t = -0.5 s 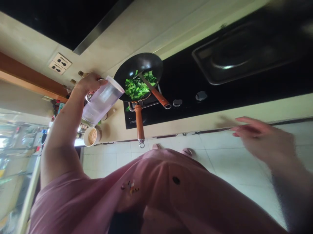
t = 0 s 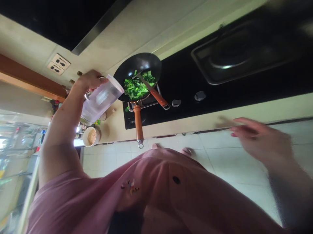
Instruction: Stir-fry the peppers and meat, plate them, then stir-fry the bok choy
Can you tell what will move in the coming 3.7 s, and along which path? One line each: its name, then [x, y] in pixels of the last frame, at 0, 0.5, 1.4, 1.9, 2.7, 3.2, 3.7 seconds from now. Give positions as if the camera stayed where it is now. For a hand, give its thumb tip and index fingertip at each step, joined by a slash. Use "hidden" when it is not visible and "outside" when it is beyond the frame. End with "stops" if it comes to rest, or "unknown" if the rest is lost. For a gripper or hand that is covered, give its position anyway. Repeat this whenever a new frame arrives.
translucent pitcher with white lid: [102, 99] [104, 104] [97, 120] [93, 127] stops
left hand: [107, 81]/[101, 85] [94, 94]/[91, 102] unknown
right hand: [232, 130]/[233, 121] [204, 124]/[203, 123] [181, 109]/[186, 105] [182, 108]/[189, 104] [173, 97]/[181, 93] [181, 104]/[188, 98] [178, 103]/[183, 97]

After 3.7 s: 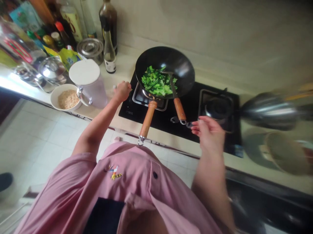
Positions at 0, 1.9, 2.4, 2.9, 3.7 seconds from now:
metal spatula with wooden handle: [176, 96] [193, 76] [180, 73] [195, 71] [212, 65]
chopped green bok choy: [158, 82] [158, 82] [156, 78] [157, 77] [149, 81]
left hand: [129, 89]/[131, 91] [159, 121]/[151, 121] stops
right hand: [197, 120]/[198, 117] [208, 64]/[210, 60] [197, 68]/[196, 67] [206, 71]/[205, 69] [249, 56]/[232, 54]

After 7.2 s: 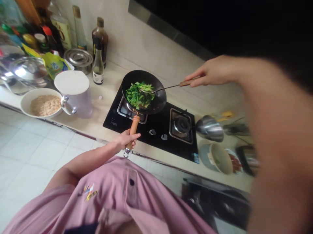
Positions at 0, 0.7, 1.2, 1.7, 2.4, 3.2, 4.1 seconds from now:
metal spatula with wooden handle: [174, 86] [172, 85] [161, 106] [162, 110] [152, 102] [157, 106] [153, 112]
left hand: [143, 134]/[135, 133] [143, 133]/[135, 133] [143, 134]/[135, 133] [143, 134]/[135, 133] [143, 133]/[135, 133] [143, 133]/[135, 133] [110, 131]/[107, 131]
right hand: [190, 87]/[189, 81] [187, 86]/[185, 83] [166, 112]/[163, 113] [164, 120]/[160, 120] [158, 110]/[156, 112] [161, 114]/[158, 114] [169, 128]/[167, 124]

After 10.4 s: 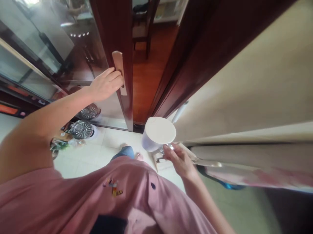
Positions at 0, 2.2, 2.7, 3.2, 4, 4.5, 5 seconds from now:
translucent pitcher with white lid: [158, 135] [120, 76] [121, 47] outside outside outside hidden
sliding glass door with dark red frame: [93, 68] outside hidden hidden hidden hidden hidden
left hand: [119, 87]/[122, 87] [133, 160]/[136, 157] unknown
right hand: [165, 146]/[166, 153] [126, 78]/[130, 82] [126, 44]/[130, 54] [203, 2]/[200, 9] outside outside unknown

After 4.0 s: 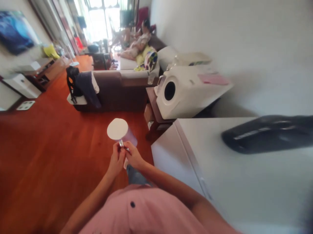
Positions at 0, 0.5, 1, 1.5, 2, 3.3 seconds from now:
translucent pitcher with white lid: [121, 133] [117, 89] [127, 72] [142, 63] [153, 62] [157, 63]
left hand: [123, 148]/[122, 144] [115, 93]/[115, 96] [124, 74]/[123, 76] [138, 64]/[137, 66] [149, 62]/[147, 64] [152, 63]/[150, 64]
right hand: [123, 150]/[118, 147] [115, 97]/[112, 97] [152, 75]/[155, 77] [166, 74]/[166, 76] unknown

